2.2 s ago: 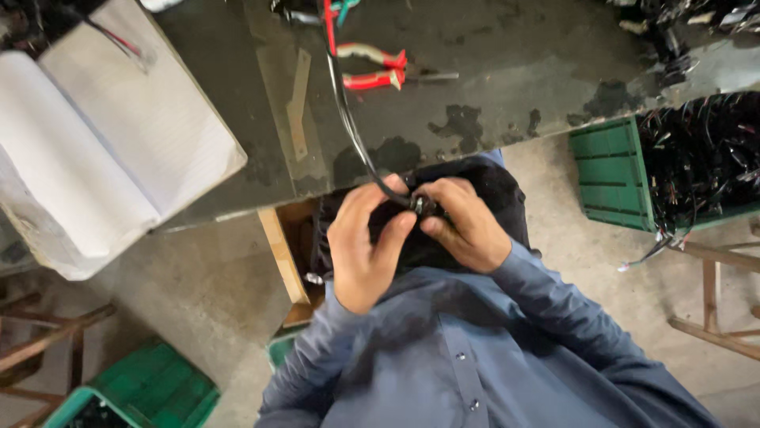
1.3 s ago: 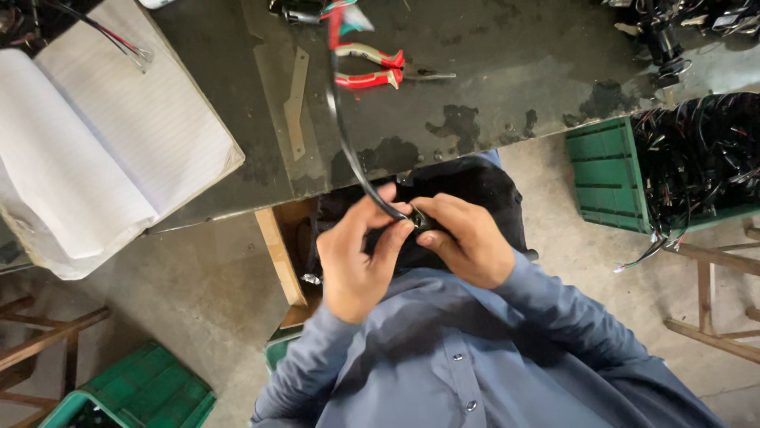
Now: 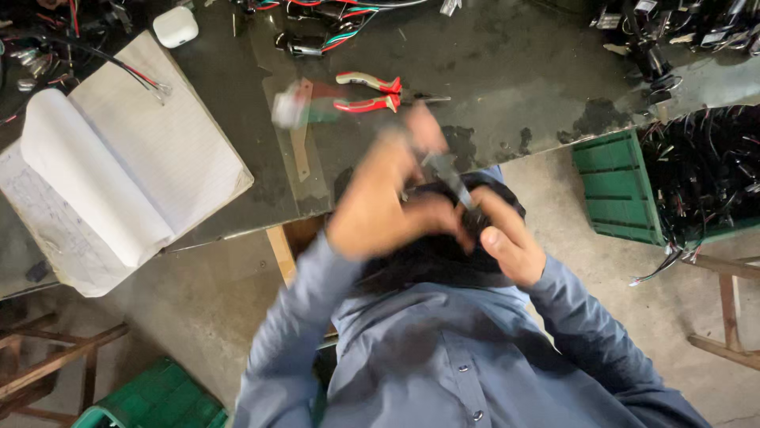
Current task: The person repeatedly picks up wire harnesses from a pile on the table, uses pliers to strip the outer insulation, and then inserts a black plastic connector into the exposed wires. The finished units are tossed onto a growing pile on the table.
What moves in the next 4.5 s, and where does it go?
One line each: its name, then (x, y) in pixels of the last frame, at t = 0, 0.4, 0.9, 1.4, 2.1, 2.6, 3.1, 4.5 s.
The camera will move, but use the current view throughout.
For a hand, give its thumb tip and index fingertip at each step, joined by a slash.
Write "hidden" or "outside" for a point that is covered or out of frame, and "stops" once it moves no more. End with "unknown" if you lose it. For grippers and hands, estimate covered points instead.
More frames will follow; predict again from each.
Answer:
red and cream needle-nose pliers: (385, 95) (372, 210) (415, 227) (407, 241) (413, 241) (388, 229) (357, 132) (354, 124)
black wire harness with connector: (410, 140) (435, 143) (369, 177) (360, 165) (361, 235) (412, 99) hidden hidden
left hand: (435, 217)/(421, 146) (381, 220)/(372, 213) (427, 237)/(419, 223) (417, 246)/(401, 239) (421, 231)/(414, 213) (401, 237)/(387, 223) (378, 137)/(345, 117) (378, 131)/(346, 111)
right hand: (470, 233)/(452, 219) (460, 218)/(457, 193) (437, 230)/(426, 192) (431, 218)/(429, 198) (451, 271)/(444, 249) (494, 164)/(511, 144) outside outside

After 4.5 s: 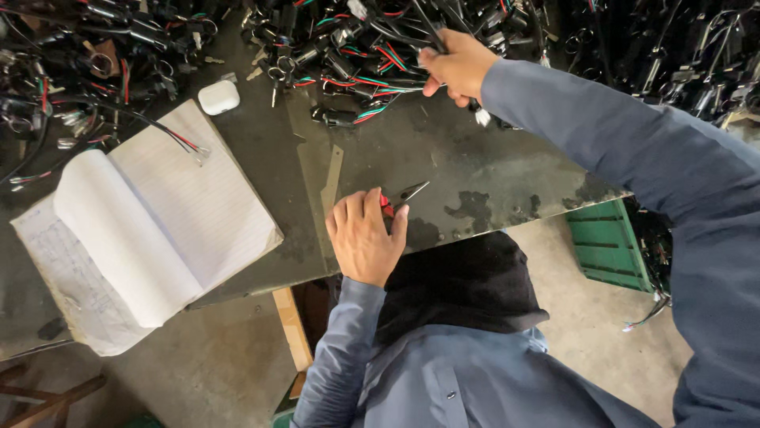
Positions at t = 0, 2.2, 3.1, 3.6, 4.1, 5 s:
red and cream needle-nose pliers: (387, 204) (388, 208) (391, 209) (414, 222) (411, 224) (401, 206)
tangled bunch of wire harnesses: (380, 42) (386, 24) (374, 49) (380, 102) hidden hidden
left hand: (405, 209)/(377, 190) (407, 209)/(378, 190) (412, 211)/(384, 191) (433, 226)/(409, 199) (428, 237)/(405, 207) (407, 223)/(395, 199)
right hand: (424, 42)/(425, 47) (409, 18)/outside (424, 62)/(424, 38) (439, 83)/(438, 57) unknown

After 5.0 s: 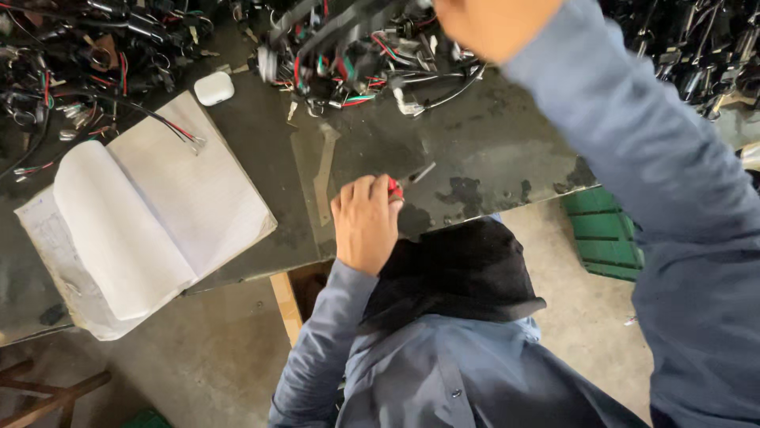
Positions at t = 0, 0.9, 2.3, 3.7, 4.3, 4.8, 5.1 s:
red and cream needle-nose pliers: (394, 188) (389, 192) (382, 207) stops
black wire harness with connector: hidden hidden (464, 237) (353, 226) (438, 202) (380, 191) (415, 178)
tangled bunch of wire harnesses: hidden (396, 89) (398, 116) stops
left hand: (401, 206)/(389, 182) (391, 197)/(380, 173) (444, 280)/(439, 270) (410, 259)/(403, 245) (427, 276)/(417, 250) (423, 287)/(425, 276) (418, 261)/(397, 216)

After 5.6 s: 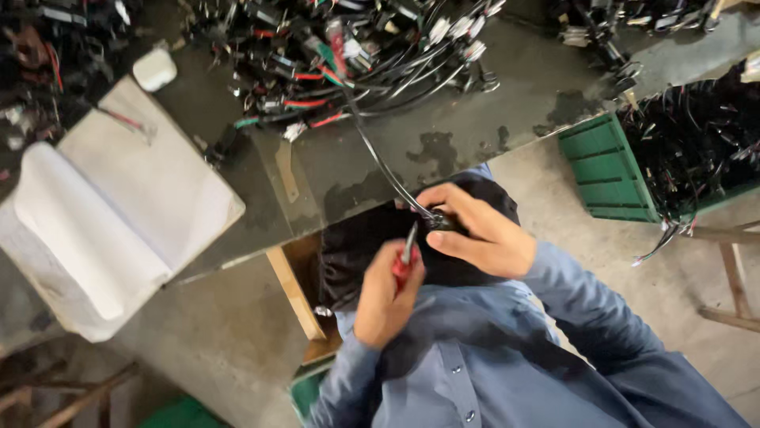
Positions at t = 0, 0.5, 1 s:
black wire harness with connector: (373, 152) (372, 154) (361, 164)

